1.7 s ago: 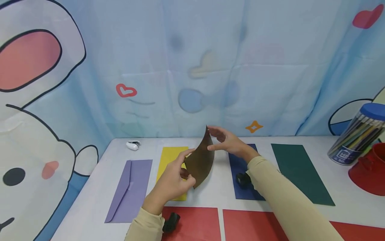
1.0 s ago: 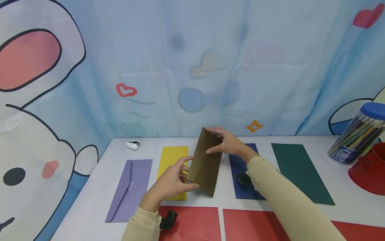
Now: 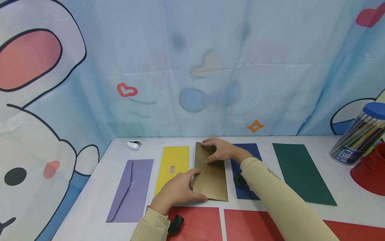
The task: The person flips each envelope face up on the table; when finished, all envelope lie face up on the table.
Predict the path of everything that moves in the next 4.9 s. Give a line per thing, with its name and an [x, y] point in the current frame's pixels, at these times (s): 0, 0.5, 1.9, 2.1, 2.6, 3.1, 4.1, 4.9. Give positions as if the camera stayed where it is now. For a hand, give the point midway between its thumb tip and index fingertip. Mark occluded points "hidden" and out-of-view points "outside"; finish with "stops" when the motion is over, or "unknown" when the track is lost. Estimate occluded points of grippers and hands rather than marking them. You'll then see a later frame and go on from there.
dark blue envelope: [239, 170] [239, 170] [239, 170] [239, 170] [239, 170] [239, 170] [257, 175] [251, 155]
left hand: [214, 183] [215, 186] [216, 184] [218, 183] [239, 182] [257, 185] [261, 190] [252, 165]
right hand: [213, 151] [212, 155] [216, 151] [223, 150] [242, 148] [257, 151] [261, 154] [263, 141]

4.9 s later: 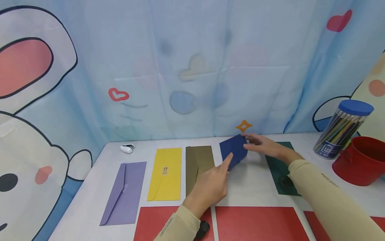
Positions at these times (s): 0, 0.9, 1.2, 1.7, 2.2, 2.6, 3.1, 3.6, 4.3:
dark blue envelope: [235, 151] [239, 166] [242, 170] [244, 173] [244, 172] [244, 173] [244, 174] [241, 171] [241, 171]
left hand: [240, 162] [241, 178] [244, 184] [248, 190] [248, 190] [248, 190] [247, 191] [258, 184] [302, 189]
right hand: [251, 140] [241, 145] [240, 148] [238, 153] [237, 154] [238, 155] [236, 153] [251, 149] [285, 150]

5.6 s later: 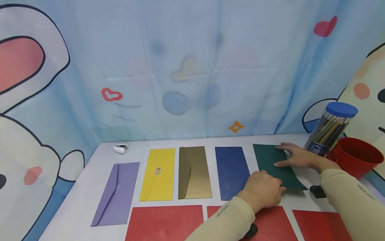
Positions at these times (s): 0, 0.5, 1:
dark green envelope: [278, 168] [271, 150] [275, 160]
left hand: [290, 186] [273, 154] [277, 168]
right hand: [283, 155] [286, 128] [280, 139]

